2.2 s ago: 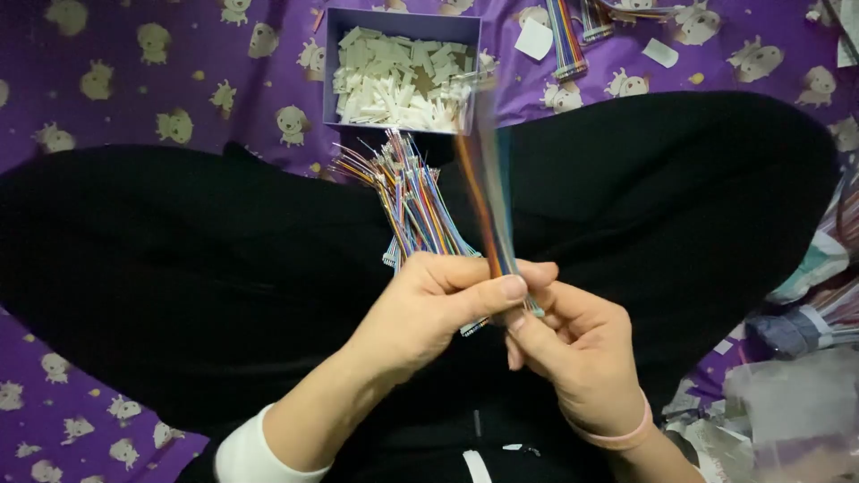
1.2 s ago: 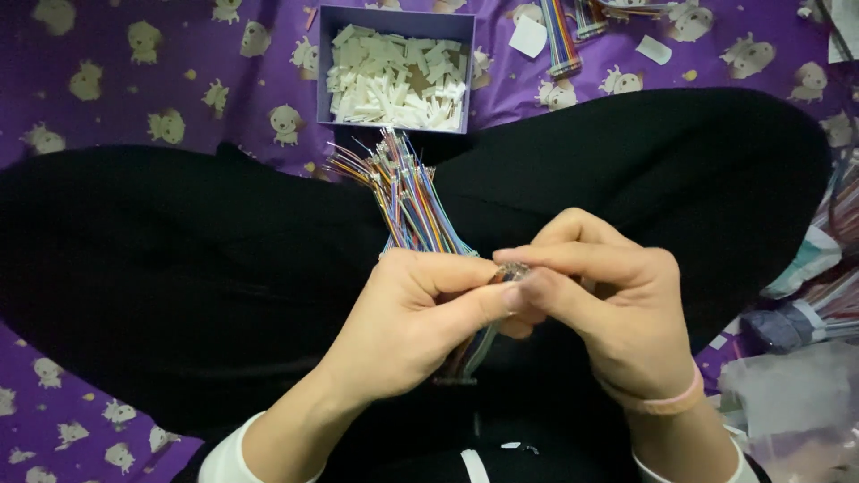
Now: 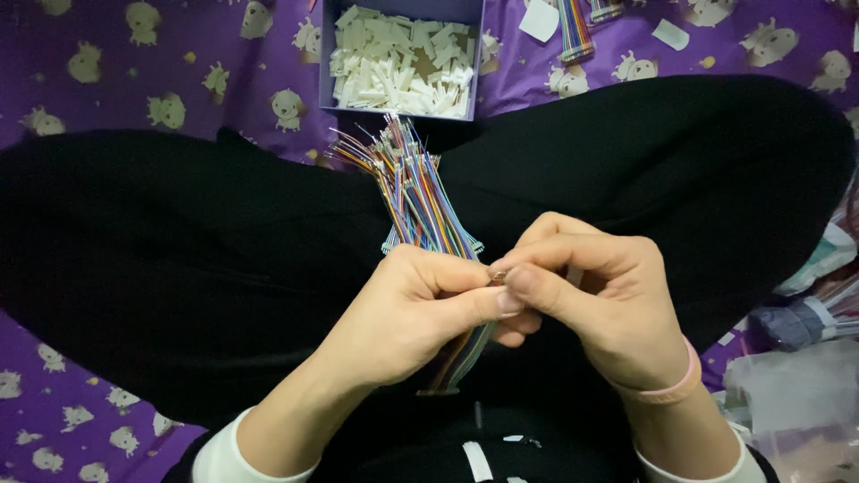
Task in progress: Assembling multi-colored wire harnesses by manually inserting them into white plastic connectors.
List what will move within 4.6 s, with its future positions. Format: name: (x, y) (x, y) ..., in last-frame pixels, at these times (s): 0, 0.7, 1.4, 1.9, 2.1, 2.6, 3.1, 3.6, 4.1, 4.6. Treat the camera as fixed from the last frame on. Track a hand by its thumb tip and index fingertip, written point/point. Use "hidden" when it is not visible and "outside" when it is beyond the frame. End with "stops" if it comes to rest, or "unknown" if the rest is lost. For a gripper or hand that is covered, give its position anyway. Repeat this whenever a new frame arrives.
multi-colored ribbon wire harness: (472, 341) (481, 274) (425, 330) (427, 326) (425, 329) (418, 329) (409, 327) (406, 328) (423, 311) (433, 300)
white plastic connector: (574, 276) (545, 279) (521, 281) (519, 287) (517, 288) (514, 295) (513, 296) (508, 300) (501, 266) (500, 234)
left hand: (515, 298)/(526, 318) (487, 280)/(506, 265) (480, 316)/(488, 326) (485, 310)/(492, 328) (490, 307)/(496, 324) (486, 310)/(487, 333) (487, 310)/(478, 336) (473, 309)/(472, 332) (489, 275)/(492, 303) (499, 257)/(496, 294)
right hand: (516, 282)/(502, 276) (533, 256)/(512, 270) (524, 286)/(500, 257) (532, 283)/(496, 268) (530, 278)/(499, 265) (528, 302)/(501, 277) (525, 301)/(500, 274) (519, 303)/(494, 281) (519, 257)/(490, 262) (516, 238)/(489, 218)

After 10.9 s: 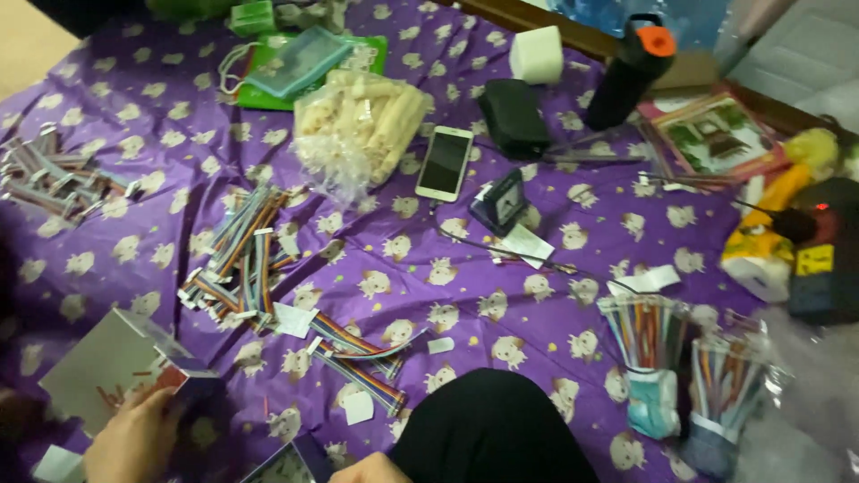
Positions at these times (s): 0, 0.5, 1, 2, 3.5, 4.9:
left hand: (181, 406)/(175, 394) outside outside outside outside outside

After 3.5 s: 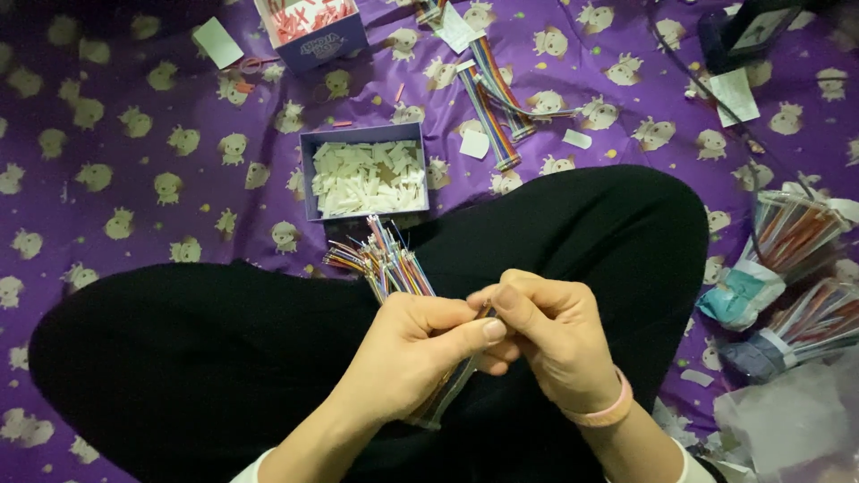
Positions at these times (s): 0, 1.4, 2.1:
multi-colored ribbon wire harness: (459, 373) (452, 326) (435, 334)
left hand: (495, 332)/(508, 340) (464, 315)/(479, 315) (460, 323)/(475, 321)
right hand: (501, 292)/(475, 309) (502, 297)/(470, 305) (502, 321)/(479, 257)

